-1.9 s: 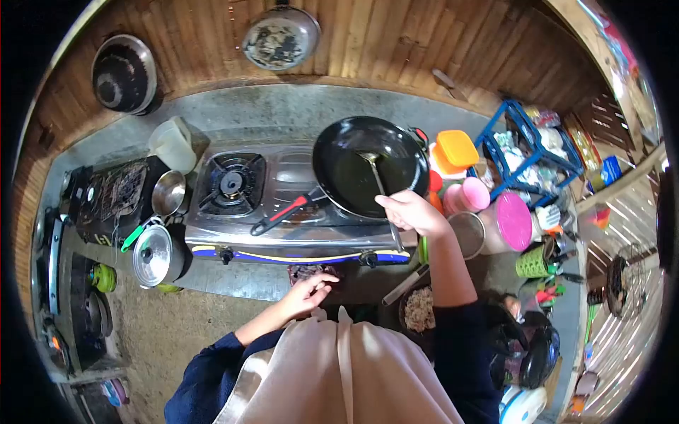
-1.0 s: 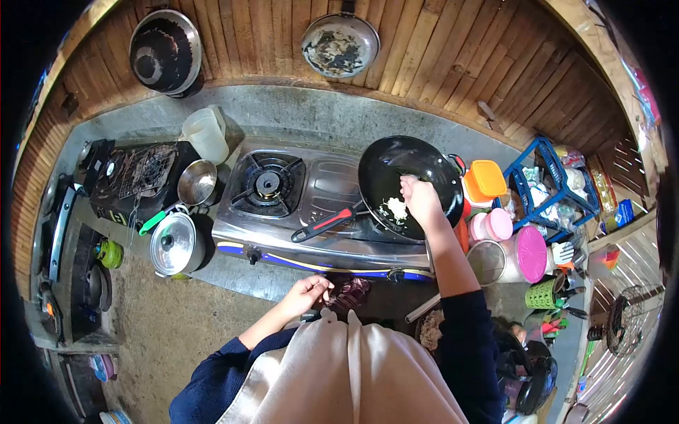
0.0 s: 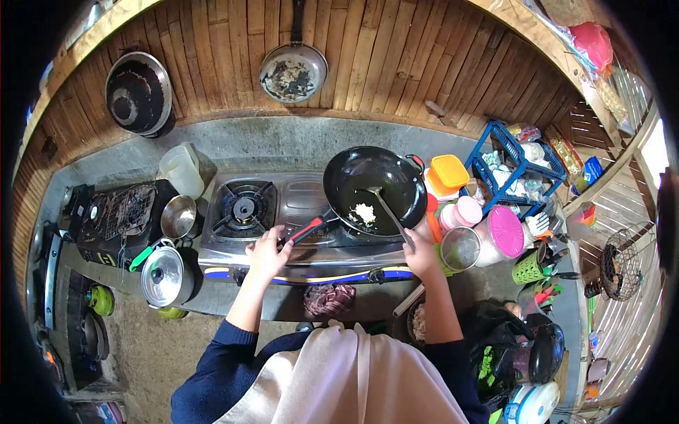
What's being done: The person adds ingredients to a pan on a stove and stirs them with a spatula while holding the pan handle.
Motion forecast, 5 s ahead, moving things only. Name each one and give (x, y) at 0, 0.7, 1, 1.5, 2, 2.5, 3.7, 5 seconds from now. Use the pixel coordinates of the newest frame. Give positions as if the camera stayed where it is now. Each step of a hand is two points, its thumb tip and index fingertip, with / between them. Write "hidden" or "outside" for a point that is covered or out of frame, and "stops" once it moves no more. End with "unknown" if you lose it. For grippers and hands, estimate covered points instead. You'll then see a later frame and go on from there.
metal spatula: (392, 215) (427, 246) (403, 229) (386, 195) (401, 219) (427, 248) (403, 208) (406, 223)
chopped garlic: (364, 213) (368, 217) (362, 212) (365, 202) (367, 207) (367, 204) stops
right hand: (406, 245)/(407, 228) (457, 274)/(451, 258) (428, 261)/(423, 247) (401, 218)/(400, 205) (423, 249)/(421, 235) (456, 272)/(449, 258) (422, 230)/(419, 217) (426, 249)/(425, 239)

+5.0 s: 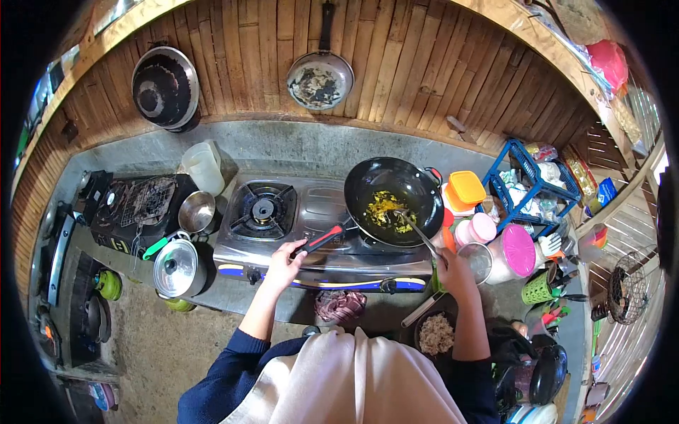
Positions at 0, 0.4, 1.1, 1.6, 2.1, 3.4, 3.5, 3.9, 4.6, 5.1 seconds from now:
metal spatula: (421, 235) (407, 208) (432, 239) (452, 253) (427, 236) (437, 249) (445, 253) (439, 251) (406, 205) (415, 224)
right hand: (439, 261)/(439, 252) (419, 235)/(421, 224) (454, 263)/(451, 253) (477, 276)/(474, 262) (448, 260)/(447, 249) (461, 275)/(460, 267) (468, 278)/(468, 266) (459, 276)/(458, 267) (421, 234)/(422, 223) (434, 249)/(435, 239)

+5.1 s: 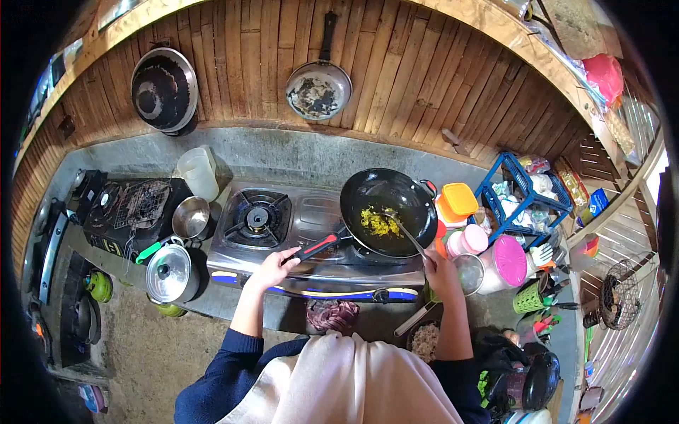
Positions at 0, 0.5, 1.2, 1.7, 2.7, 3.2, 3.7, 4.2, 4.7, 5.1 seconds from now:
metal spatula: (408, 235) (436, 263) (408, 260) (397, 216) (404, 250) (405, 219) (427, 254) (394, 241) (416, 221) (433, 254)
right hand: (428, 260)/(428, 250) (462, 293)/(461, 282) (434, 285)/(431, 278) (406, 237)/(405, 228) (428, 273)/(425, 266) (417, 243)/(416, 236) (446, 277)/(442, 269) (413, 263)/(409, 255) (430, 245)/(429, 235) (459, 270)/(453, 264)

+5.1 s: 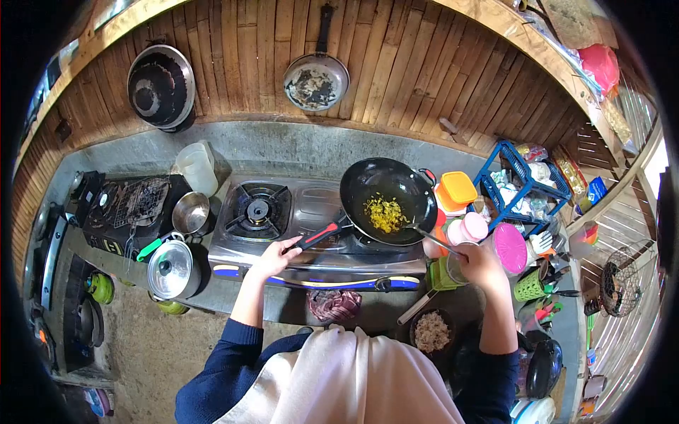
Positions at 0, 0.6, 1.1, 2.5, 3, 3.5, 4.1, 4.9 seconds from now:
metal spatula: (434, 240) (396, 208) (435, 233) (415, 238) (401, 207) (428, 232) (422, 227) (413, 214)
left hand: (300, 252)/(303, 239) (300, 253)/(302, 239) (300, 251)/(303, 238) (300, 249)/(303, 235) (302, 249)/(302, 241) (329, 248)/(320, 237) (332, 240)/(332, 226) (327, 245)/(327, 230)
right hand: (461, 255)/(454, 250) (413, 229)/(410, 221) (456, 253)/(454, 248) (440, 255)/(436, 249) (417, 226)/(415, 217) (449, 253)/(444, 244) (442, 249)/(437, 240) (428, 233)/(427, 224)

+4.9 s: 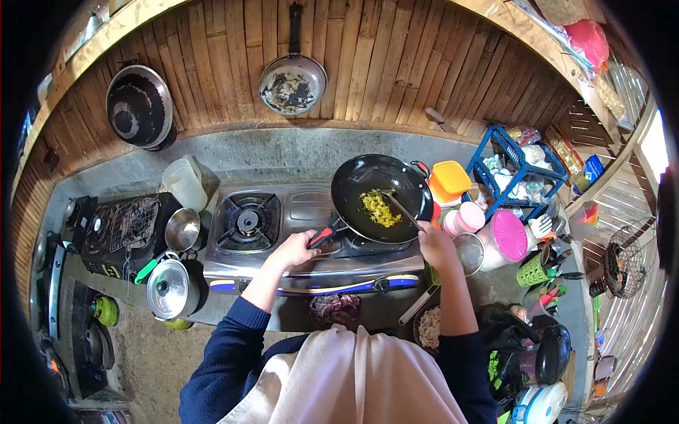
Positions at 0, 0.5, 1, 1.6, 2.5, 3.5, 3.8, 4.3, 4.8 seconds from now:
metal spatula: (404, 212) (432, 249) (416, 242) (394, 216) (424, 257) (405, 220) (418, 247) (426, 253) (396, 216)
right hand: (422, 231)/(420, 221) (460, 270)/(454, 258) (440, 268)/(438, 258) (408, 242)/(409, 231) (450, 288)/(451, 280) (424, 244)/(425, 236) (443, 273)/(444, 264) (451, 281)/(452, 270) (413, 245)/(415, 234)

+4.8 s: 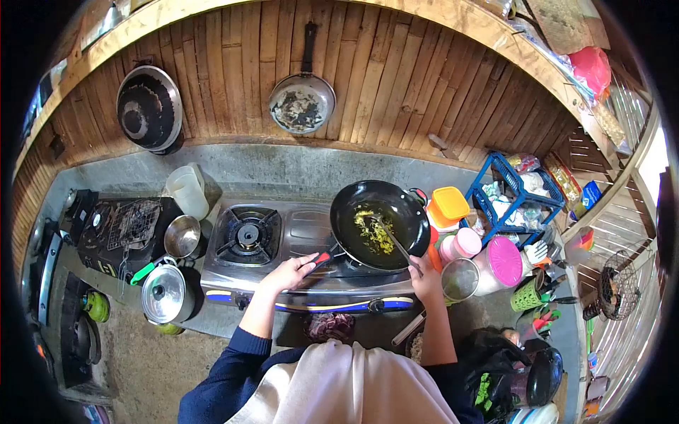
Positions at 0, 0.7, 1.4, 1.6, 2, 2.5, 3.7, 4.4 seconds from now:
metal spatula: (395, 240) (414, 261) (422, 256) (409, 240) (403, 231) (413, 266) (390, 233) (417, 268)
right hand: (410, 269)/(412, 258) (438, 286)/(437, 277) (444, 280)/(444, 273) (428, 266)/(429, 258) (416, 253)/(418, 244) (434, 289)/(435, 281) (405, 259)/(407, 250) (440, 292)/(441, 283)

